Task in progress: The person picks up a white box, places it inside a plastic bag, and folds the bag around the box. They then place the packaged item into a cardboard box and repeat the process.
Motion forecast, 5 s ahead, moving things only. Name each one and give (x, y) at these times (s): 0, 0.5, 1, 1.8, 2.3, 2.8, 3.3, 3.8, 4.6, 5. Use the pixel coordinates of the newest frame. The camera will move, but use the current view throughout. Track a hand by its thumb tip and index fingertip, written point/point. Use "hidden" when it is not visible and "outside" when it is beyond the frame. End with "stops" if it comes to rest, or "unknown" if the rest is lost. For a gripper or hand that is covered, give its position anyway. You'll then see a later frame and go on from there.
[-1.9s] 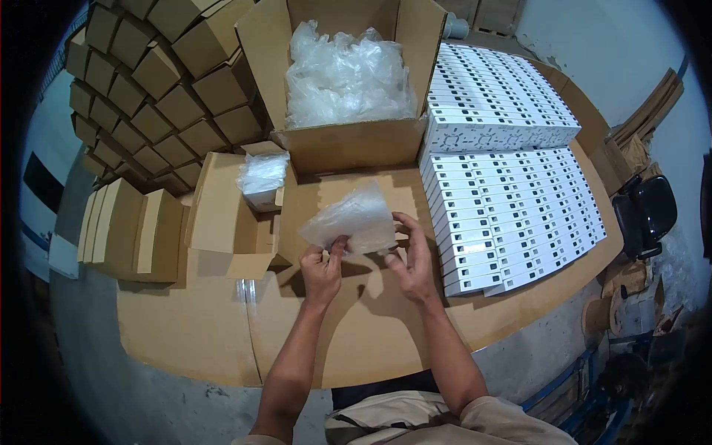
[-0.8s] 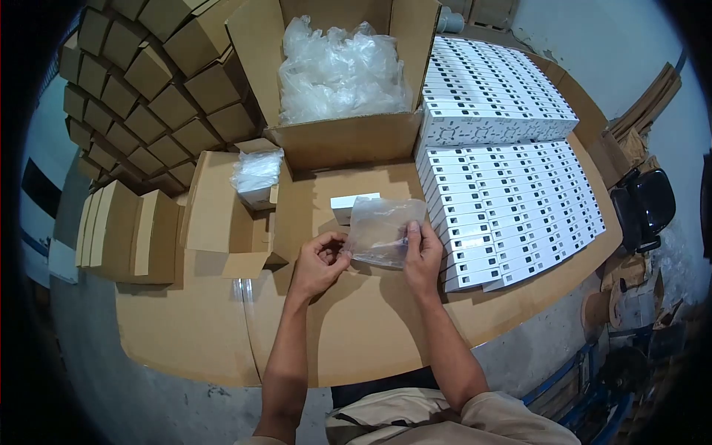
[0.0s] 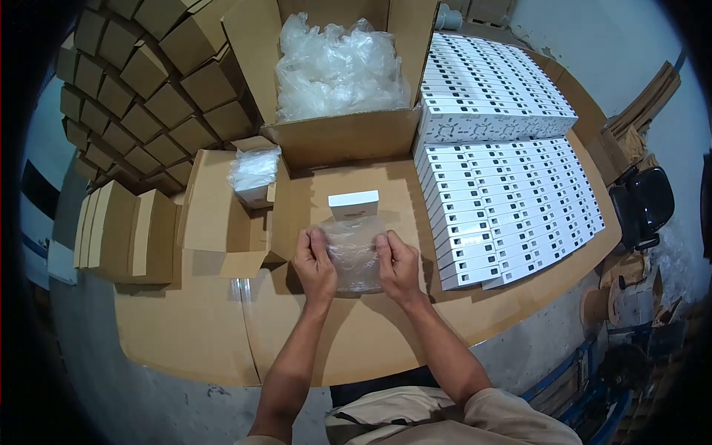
small white box with logo: (354, 205) (354, 205) (354, 205) (354, 205) (354, 205) (354, 205) (353, 205) (379, 173) (357, 190) (360, 197)
left hand: (316, 230)/(325, 237) (358, 243)/(339, 235) (361, 247)/(344, 233) (366, 258)/(365, 225) (367, 266)/(364, 247) (362, 254)/(354, 241) (357, 250)/(347, 237) stops
right hand: (378, 237)/(378, 247) (387, 231)/(388, 225) (373, 247)/(378, 240) (363, 253)/(363, 243) (352, 250)/(353, 244) (391, 202)/(387, 184) (376, 215)/(367, 192) (395, 195)/(410, 182) (382, 202)/(393, 192) (385, 202)/(393, 191)

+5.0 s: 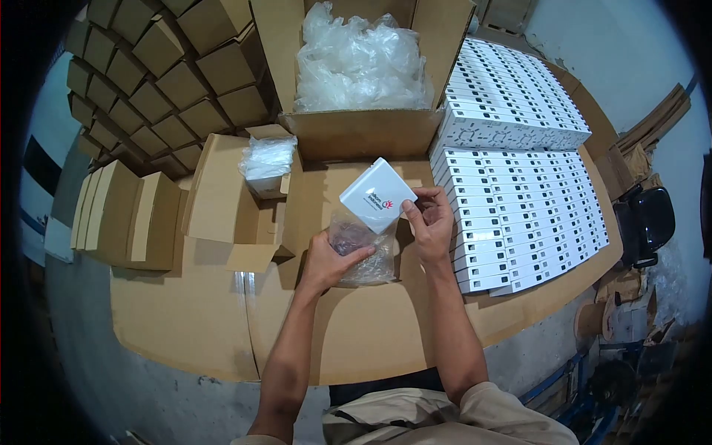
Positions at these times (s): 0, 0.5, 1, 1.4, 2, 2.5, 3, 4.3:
clear plastic bag: (364, 251) (366, 252) (367, 255) (367, 256) (362, 264) (363, 260) (366, 258) (364, 221)
small white box with logo: (378, 196) (383, 203) (381, 209) (377, 209) (371, 219) (367, 218) (369, 221) (368, 224)
left hand: (372, 250)/(359, 235) (372, 254)/(361, 234) (374, 257)/(364, 235) (372, 250)/(361, 230) (345, 220)/(352, 222) (333, 217)/(339, 213) (335, 217)/(337, 214) (326, 213)/(323, 203)
right hand: (404, 202)/(412, 192) (410, 202)/(417, 191) (407, 203)/(414, 190) (400, 203)/(407, 196) (389, 214)/(398, 202) (382, 229)/(389, 197) (387, 223)/(388, 202) (379, 235)/(385, 196)

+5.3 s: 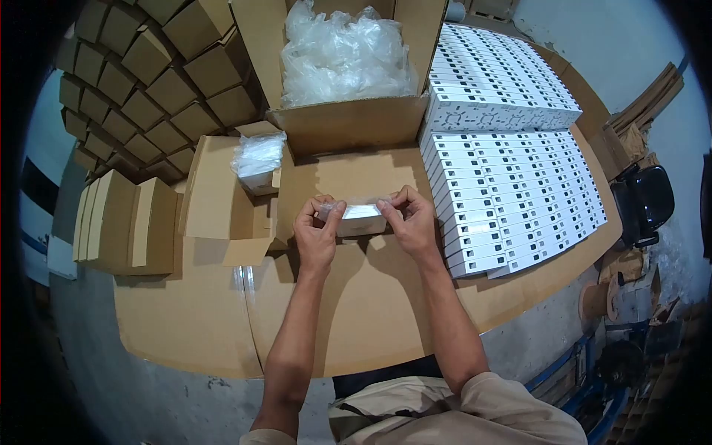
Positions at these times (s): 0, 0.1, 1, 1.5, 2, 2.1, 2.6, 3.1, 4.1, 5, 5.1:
clear plastic bag: (358, 216) (358, 215) (356, 215) (359, 215) (367, 214) (368, 216) (359, 216) (313, 180) (253, 167) (252, 183) (254, 183)
small white box with logo: (360, 218) (360, 218) (361, 218) (362, 217) (370, 216) (370, 217) (359, 217) (320, 180) (259, 169) (256, 187) (257, 188)
left hand: (341, 203)/(334, 211) (341, 203)/(332, 213) (342, 204)/(331, 214) (348, 218)/(331, 210) (356, 226)/(359, 214) (354, 225)/(356, 211) (350, 224)/(341, 200) (337, 277)/(302, 241) (335, 283)/(313, 251) stops
right hand: (379, 203)/(387, 209) (379, 202)/(386, 207) (374, 222)/(370, 203) (375, 221)/(375, 205) (376, 223)/(375, 206) (377, 224)/(375, 207) (379, 225)/(377, 205) (346, 191)/(349, 167) (284, 171)/(274, 154) (270, 177)/(271, 175) (267, 179)/(273, 178)

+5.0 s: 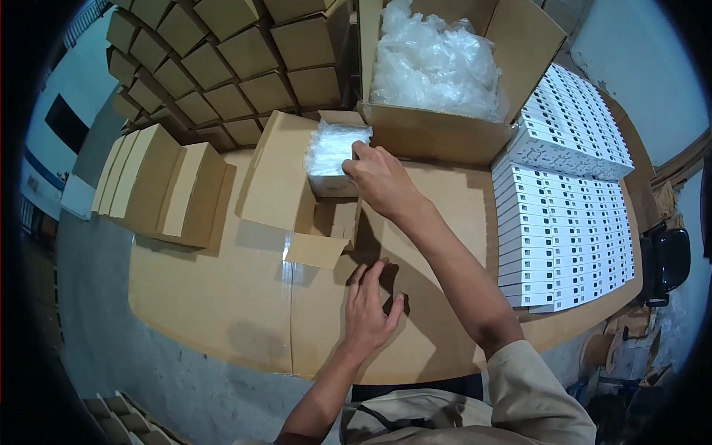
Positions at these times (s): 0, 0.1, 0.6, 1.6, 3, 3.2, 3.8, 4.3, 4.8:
small white box with logo: hidden hidden hidden (572, 311) (473, 276) (453, 240) (438, 187) (437, 199) (436, 202)
left hand: (399, 297)/(381, 261) (399, 296)/(382, 262) (419, 258)/(413, 227) (426, 219)/(422, 198) (424, 218)/(428, 217) (420, 213)/(428, 219) (414, 200)/(409, 178) (411, 211)/(409, 193) (410, 215)/(408, 196)
right hand: (351, 173)/(352, 171) (348, 175)/(354, 174) (425, 238)/(440, 180) (559, 332)/(571, 315) (479, 289)/(486, 268) (460, 254)/(468, 237) (454, 209)/(453, 203) (450, 216)/(460, 208) (449, 217)/(459, 208)

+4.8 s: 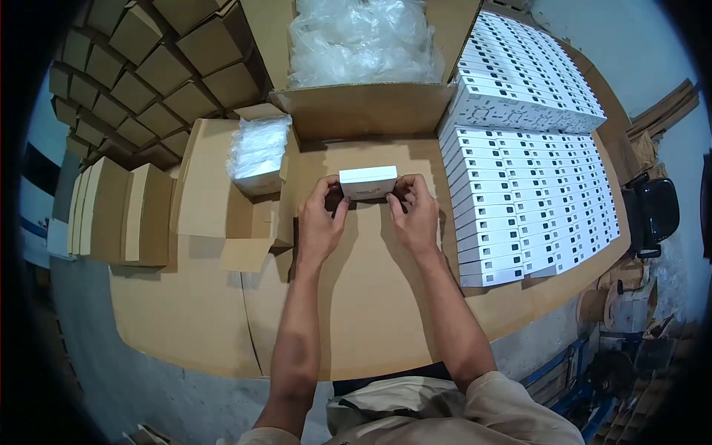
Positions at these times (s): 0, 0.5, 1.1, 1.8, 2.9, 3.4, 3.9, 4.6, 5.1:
clear plastic bag: hidden hidden hidden hidden (381, 203) (379, 220) (366, 214) (404, 218) (364, 237)
left hand: (343, 200)/(339, 180) (348, 202)/(339, 179) (365, 127)/(361, 114) (320, 8)/(316, 13) (349, 199)/(363, 187) (346, 211)/(354, 211) (333, 208)/(337, 209) (361, 221)/(361, 228) (329, 210)/(338, 215)
right hand: (389, 195)/(398, 184) (393, 196)/(400, 183) (405, 202)/(411, 172) (408, 201)/(412, 176) (410, 219)/(411, 196) (405, 207)/(403, 201) (393, 225)/(397, 211) (444, 203)/(432, 216) (401, 216)/(400, 227)

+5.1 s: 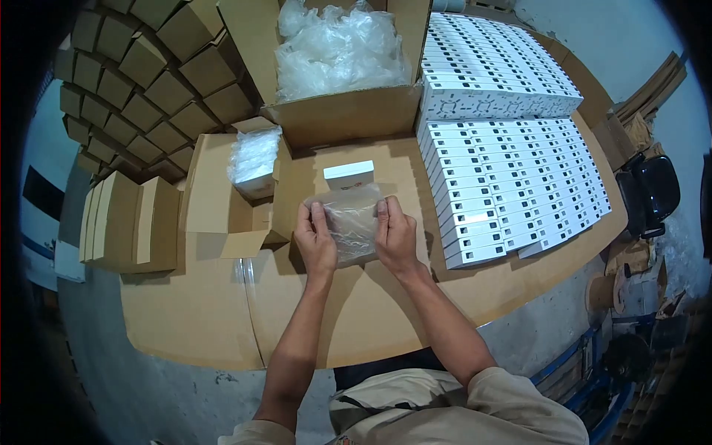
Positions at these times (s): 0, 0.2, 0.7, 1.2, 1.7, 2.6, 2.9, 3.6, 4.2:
clear plastic bag: (348, 225) (346, 225) (355, 231) (358, 234) (357, 234) (359, 241) (359, 241) (362, 236) (361, 235)
left hand: (316, 203)/(325, 208) (310, 203)/(320, 211) (337, 206)/(331, 206) (356, 216)/(333, 201) (352, 214)/(331, 201) (362, 222)/(348, 207) (362, 222)/(348, 207) (368, 230)/(354, 207) (375, 239)/(359, 210)
right hand: (379, 203)/(380, 214) (372, 204)/(375, 214) (382, 198)/(381, 204) (372, 214)/(374, 202) (373, 213)/(375, 208) (366, 218)/(369, 208) (368, 218)/(370, 211) (370, 217)/(374, 211) (354, 214)/(358, 215)

